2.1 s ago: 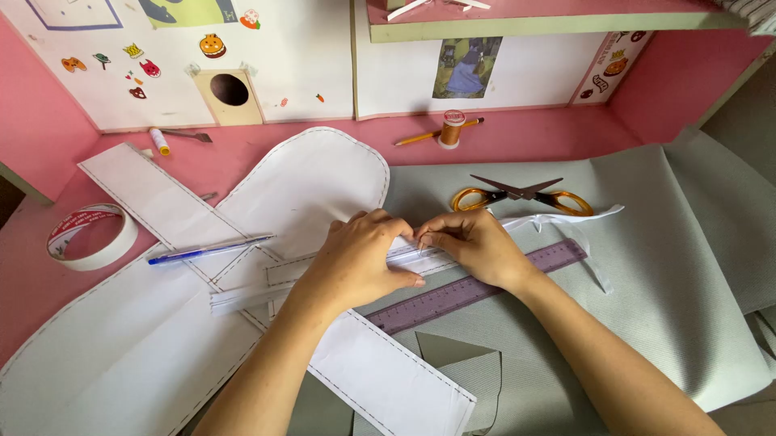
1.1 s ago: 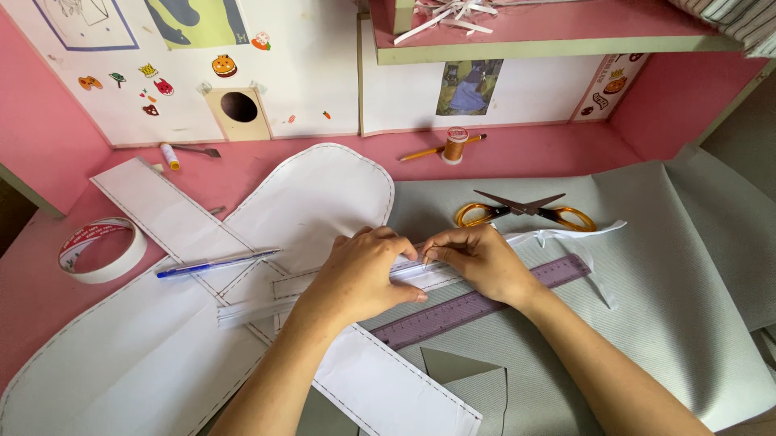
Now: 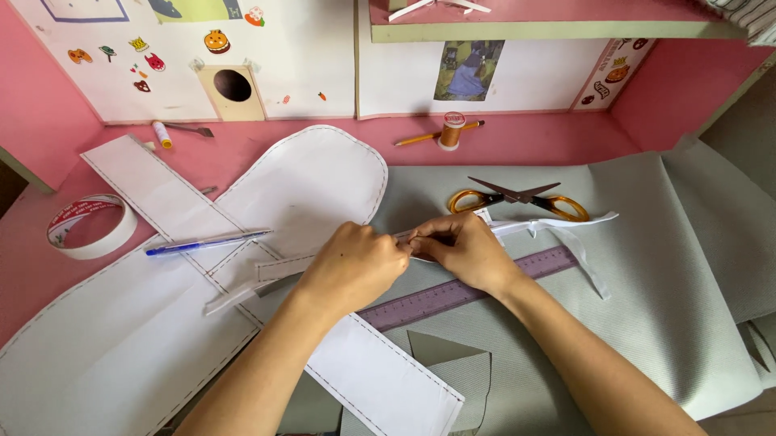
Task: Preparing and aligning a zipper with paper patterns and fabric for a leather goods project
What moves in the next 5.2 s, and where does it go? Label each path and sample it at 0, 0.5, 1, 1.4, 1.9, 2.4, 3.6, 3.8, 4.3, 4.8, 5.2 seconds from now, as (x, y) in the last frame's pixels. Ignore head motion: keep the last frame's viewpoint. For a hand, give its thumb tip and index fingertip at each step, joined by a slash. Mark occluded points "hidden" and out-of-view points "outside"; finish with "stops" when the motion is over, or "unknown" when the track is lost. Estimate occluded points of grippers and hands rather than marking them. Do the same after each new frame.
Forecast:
grey fabric strip with white paper backing and zipper: (406, 243) (410, 244) (413, 246) (408, 254) (406, 260) (408, 267) (386, 258) (383, 255) (393, 251) (383, 259) (385, 255)
left hand: (382, 254)/(389, 265) (379, 250)/(394, 250) (390, 253)/(393, 255) (409, 272)/(389, 274) (388, 266)/(396, 257) (392, 274)/(403, 257) (374, 259)/(373, 236) (366, 237)/(368, 230) (361, 272)/(357, 239) (305, 265)/(291, 256) (322, 232)/(315, 244)
right hand: (407, 242)/(403, 239) (412, 235)/(408, 238) (416, 233)/(410, 236) (417, 236)/(410, 236) (417, 236)/(411, 231) (425, 225)/(422, 221) (415, 268)/(409, 250) (414, 267)/(406, 249) (430, 239)/(413, 228) (415, 270)/(406, 248) (407, 277)/(395, 238)

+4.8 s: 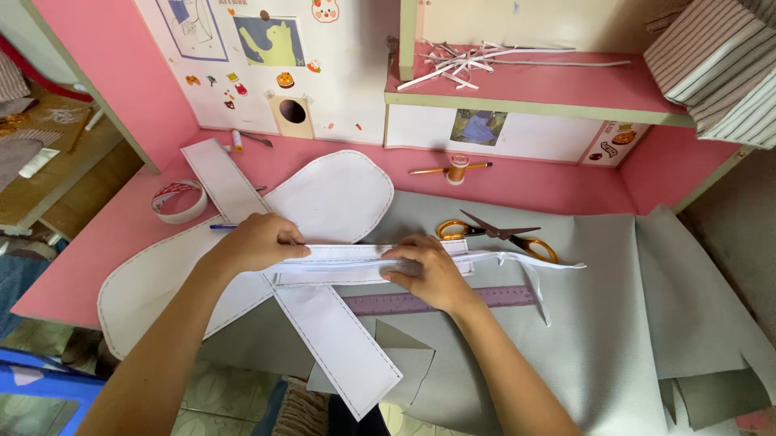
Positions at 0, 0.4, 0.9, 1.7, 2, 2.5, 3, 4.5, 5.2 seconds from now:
grey fabric strip with white paper backing and zipper: (366, 263) (366, 260) (378, 259) (388, 249) (387, 252) (377, 261) (374, 265) (394, 256) (392, 230)
left hand: (309, 256)/(302, 248) (319, 235)/(316, 243) (338, 219)/(337, 230) (387, 201)/(393, 220) (350, 197)/(352, 209) (305, 234)/(309, 226) (304, 256)/(305, 245) (376, 265)/(383, 268) (381, 223)/(383, 221)
right hand: (387, 276)/(384, 258) (382, 279)/(380, 249) (382, 280)/(386, 237) (377, 275)/(400, 234) (378, 276)/(400, 222) (385, 280)/(386, 233) (391, 262)/(387, 236) (412, 241)/(413, 252) (432, 220)/(426, 217)

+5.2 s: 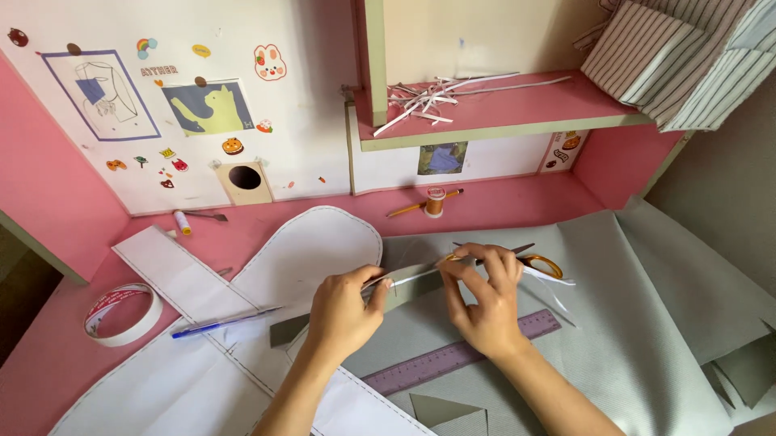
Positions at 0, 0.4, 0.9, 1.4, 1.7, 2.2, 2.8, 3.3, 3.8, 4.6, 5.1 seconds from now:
grey fabric strip with white paper backing and zipper: (403, 288) (385, 320) (391, 320) (387, 320) (382, 320) (381, 327) (384, 330) (382, 331) (382, 331) (376, 336) (372, 336)
sewing needle with thread: hidden hidden (603, 223) (543, 275) hidden hidden hidden hidden hidden hidden hidden
left hand: (385, 283)/(385, 279) (397, 307)/(376, 320) (390, 314)/(383, 302) (378, 314)/(375, 301) (364, 312)/(365, 306) (364, 310)/(364, 306) (360, 318)/(367, 310) (370, 323)/(377, 316) (370, 327)/(377, 319) (362, 325)/(359, 319) (355, 321)/(354, 314)
right hand: (447, 268)/(441, 266) (407, 303)/(399, 301) (600, 224)/(603, 233) (548, 284)/(547, 278) (453, 263)/(453, 262) (398, 325)/(403, 281) (405, 319)/(402, 308) (405, 320)/(400, 305) (407, 321)/(393, 320) (395, 327)/(396, 328) (385, 331)/(390, 324)

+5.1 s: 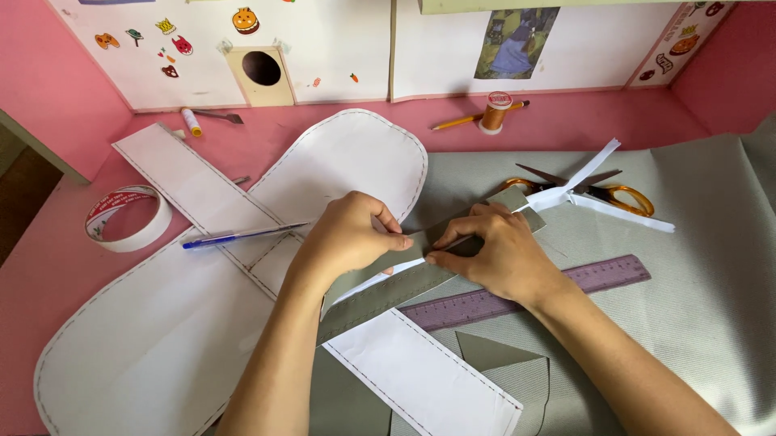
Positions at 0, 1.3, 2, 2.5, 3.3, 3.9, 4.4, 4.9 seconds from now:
grey fabric strip with white paper backing and zipper: (416, 263) (421, 264) (414, 267) (412, 268) (408, 269) (412, 269) (411, 270) (448, 253)
left hand: (397, 242)/(395, 235) (400, 257)/(391, 246) (357, 275)/(350, 266) (352, 286)/(352, 269) (343, 280)/(330, 277) (392, 273)/(395, 250) (327, 313)/(325, 305) (446, 287)/(422, 234)
right hand: (432, 258)/(438, 251) (422, 252)/(441, 250) (418, 256)/(438, 253) (418, 257)/(446, 250) (421, 258)/(446, 248) (416, 267)/(445, 245) (416, 268)/(448, 246) (503, 196)/(477, 183)

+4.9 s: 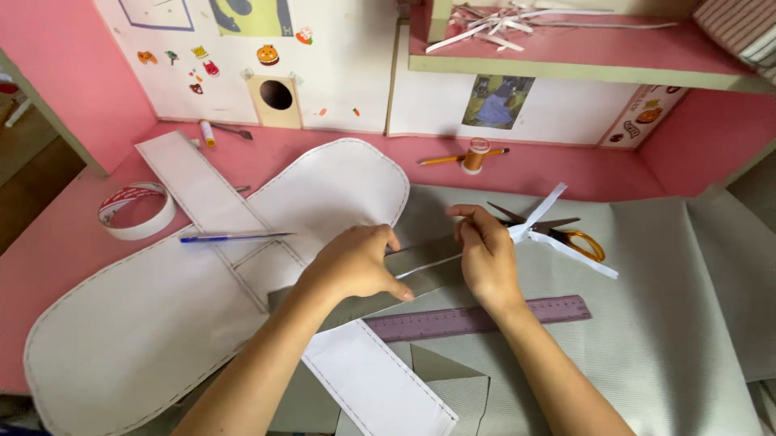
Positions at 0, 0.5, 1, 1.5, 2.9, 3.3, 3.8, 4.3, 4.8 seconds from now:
grey fabric strip with white paper backing and zipper: (412, 274) (404, 250) (412, 222) (424, 256) (424, 259) (418, 252) (420, 251) (413, 242) (413, 241)
sewing needle with thread: (458, 218) (481, 196) (486, 190) (449, 215) (425, 253) (423, 252) (440, 245) (434, 246) (427, 247)
left hand: (405, 303)/(393, 254) (388, 261)/(386, 247) (398, 226)/(400, 223) (395, 278)/(405, 273) (403, 268)/(397, 283) (399, 257)/(401, 273) (405, 256)/(395, 269) (406, 243)/(384, 257) (406, 240)/(402, 245)
right hand: (469, 230)/(448, 216) (486, 199)/(479, 193) (484, 199)/(483, 186) (455, 217)/(443, 212) (425, 253)/(421, 252) (426, 256)/(423, 256) (446, 237)/(443, 235) (517, 203)/(496, 192) (436, 252)/(427, 255)

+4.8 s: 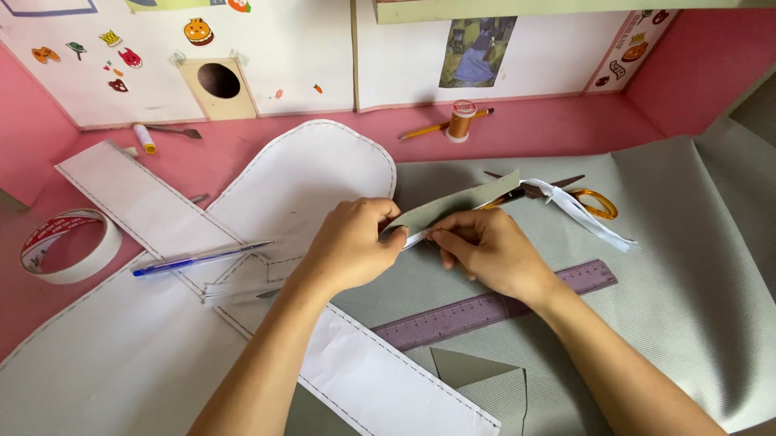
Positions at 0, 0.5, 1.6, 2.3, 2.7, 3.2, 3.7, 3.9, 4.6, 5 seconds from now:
grey fabric strip with white paper backing and zipper: (409, 230) (408, 230) (411, 208) (412, 207) (412, 206) (416, 220) (433, 222) (437, 220) (447, 196) (443, 194)
sewing needle with thread: (426, 234) (425, 236) (427, 217) (425, 217) (426, 216) (429, 223) hidden hidden hidden hidden
left hand: (402, 231)/(398, 237) (401, 231)/(402, 233) (406, 214)/(410, 212) (406, 215)/(410, 213) (408, 214)/(411, 210) (415, 221)/(416, 216) (419, 226)/(427, 224) (419, 224)/(429, 221) (426, 206)/(427, 198) (431, 214)/(427, 197)
right hand: (437, 239)/(427, 243) (436, 243)/(425, 247) (438, 225)/(420, 228) (435, 229)/(422, 228) (437, 226)/(421, 227) (437, 231)/(426, 237) (440, 230)/(436, 243) (443, 224)/(441, 243) (453, 215)/(446, 231) (455, 217)/(447, 239)

